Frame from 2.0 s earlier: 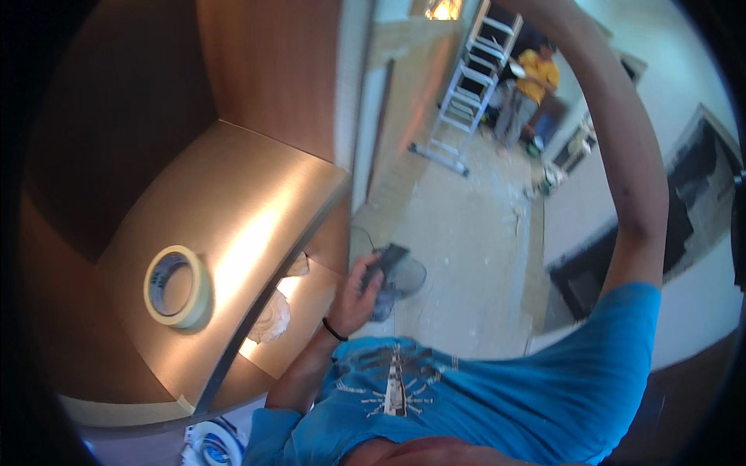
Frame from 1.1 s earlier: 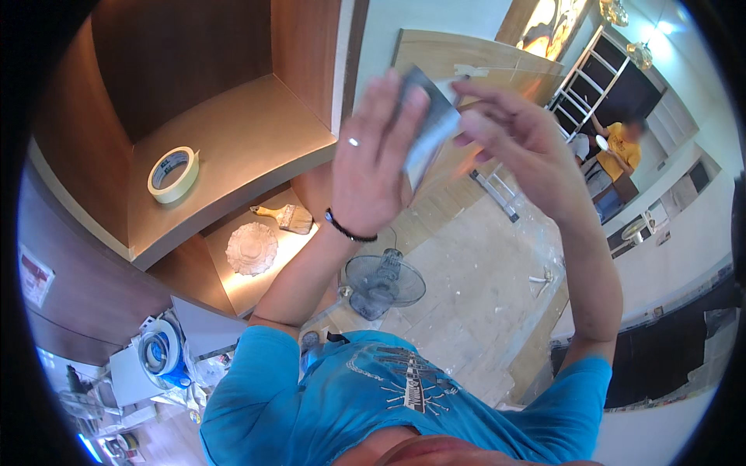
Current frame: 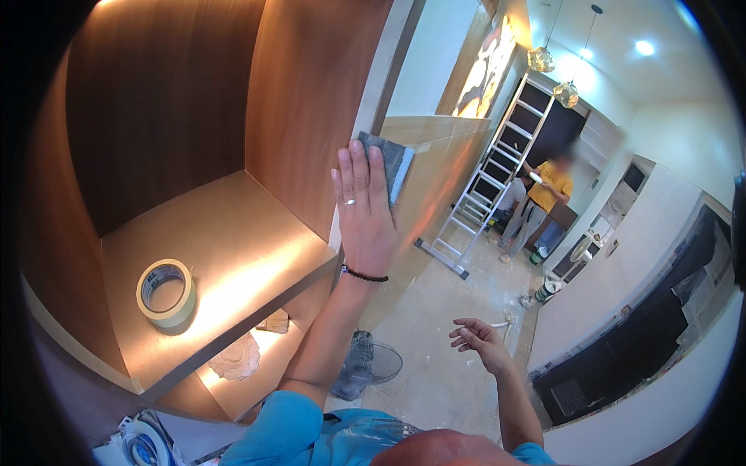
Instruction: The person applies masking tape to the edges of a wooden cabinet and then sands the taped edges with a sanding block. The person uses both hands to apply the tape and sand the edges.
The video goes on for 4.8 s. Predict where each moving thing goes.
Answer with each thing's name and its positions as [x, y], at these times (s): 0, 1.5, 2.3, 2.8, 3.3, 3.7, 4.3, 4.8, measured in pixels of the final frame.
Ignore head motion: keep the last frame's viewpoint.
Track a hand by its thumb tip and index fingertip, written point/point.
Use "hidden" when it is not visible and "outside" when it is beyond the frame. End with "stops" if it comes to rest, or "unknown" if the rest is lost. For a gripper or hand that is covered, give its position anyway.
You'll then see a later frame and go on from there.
folded dark gray sandpaper: [385, 167] [406, 100] [389, 152] [395, 149] [381, 191] [394, 159] [371, 210] [385, 242]
left hand: [381, 197]/[370, 151] [395, 133]/[409, 75] [373, 191]/[385, 137] [377, 182]/[389, 131] [371, 208]/[376, 162] [379, 176]/[376, 122] [355, 229]/[357, 192] [375, 186]/[374, 139]
right hand: [463, 333]/[455, 326] [435, 370]/[427, 366] [418, 367]/[410, 364] [413, 361]/[406, 358] [412, 366]/[404, 363] [412, 364]/[404, 361] stops

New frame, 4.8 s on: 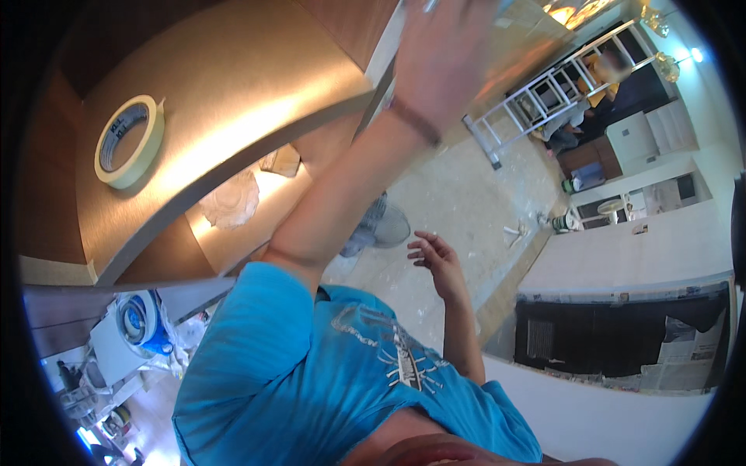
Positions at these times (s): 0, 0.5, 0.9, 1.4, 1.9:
folded dark gray sandpaper: [455, 89] [458, 133] [420, 186] [483, 62] [628, 29]
left hand: [464, 13]/outside [427, 155]/[454, 119] [395, 199]/[412, 178] [382, 191]/[389, 166] [474, 95]/[470, 30]
right hand: [424, 243]/[416, 235] [445, 224]/[454, 206] [451, 195]/[431, 164] [515, 54]/[490, 27] [668, 52]/outside

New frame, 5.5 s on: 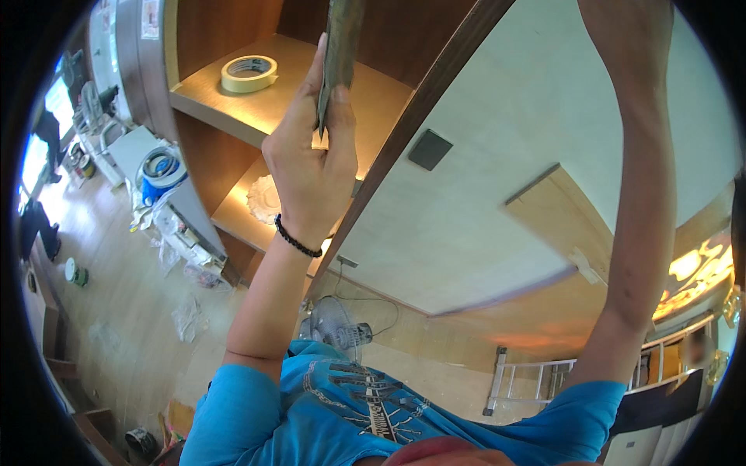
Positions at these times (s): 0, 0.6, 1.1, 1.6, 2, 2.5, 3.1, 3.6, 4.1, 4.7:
folded dark gray sandpaper: [339, 58] [333, 72] [311, 84] [323, 98] [349, 132] [347, 108] hidden hidden [501, 1] [517, 73]
left hand: [315, 101]/[305, 73] [325, 110]/[323, 69] [294, 116]/[306, 92] [318, 125]/[322, 99] [368, 144]/[363, 93] [344, 140]/[336, 93] unknown

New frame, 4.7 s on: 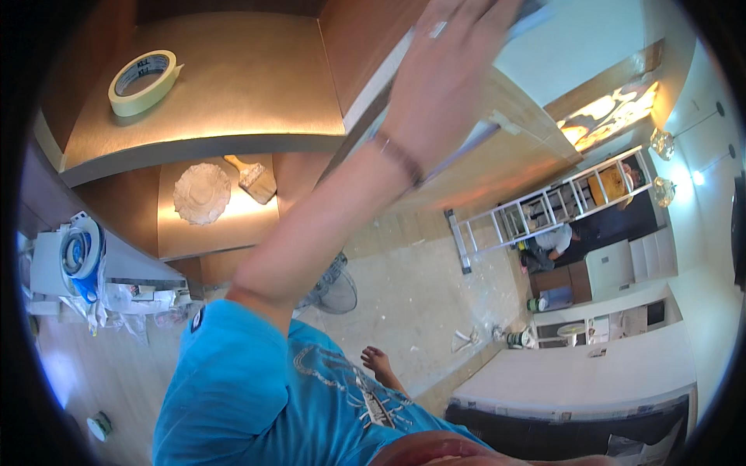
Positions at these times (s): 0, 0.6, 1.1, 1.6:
folded dark gray sandpaper: [527, 17] [525, 13] [343, 166] [217, 261]
left hand: [447, 68]/[499, 3] [455, 62]/outside [345, 200]/[341, 155] [229, 283]/[208, 258]
right hand: [365, 350]/[365, 346] [364, 339]/[364, 337] [413, 245]/[408, 232] [447, 65]/[431, 39]

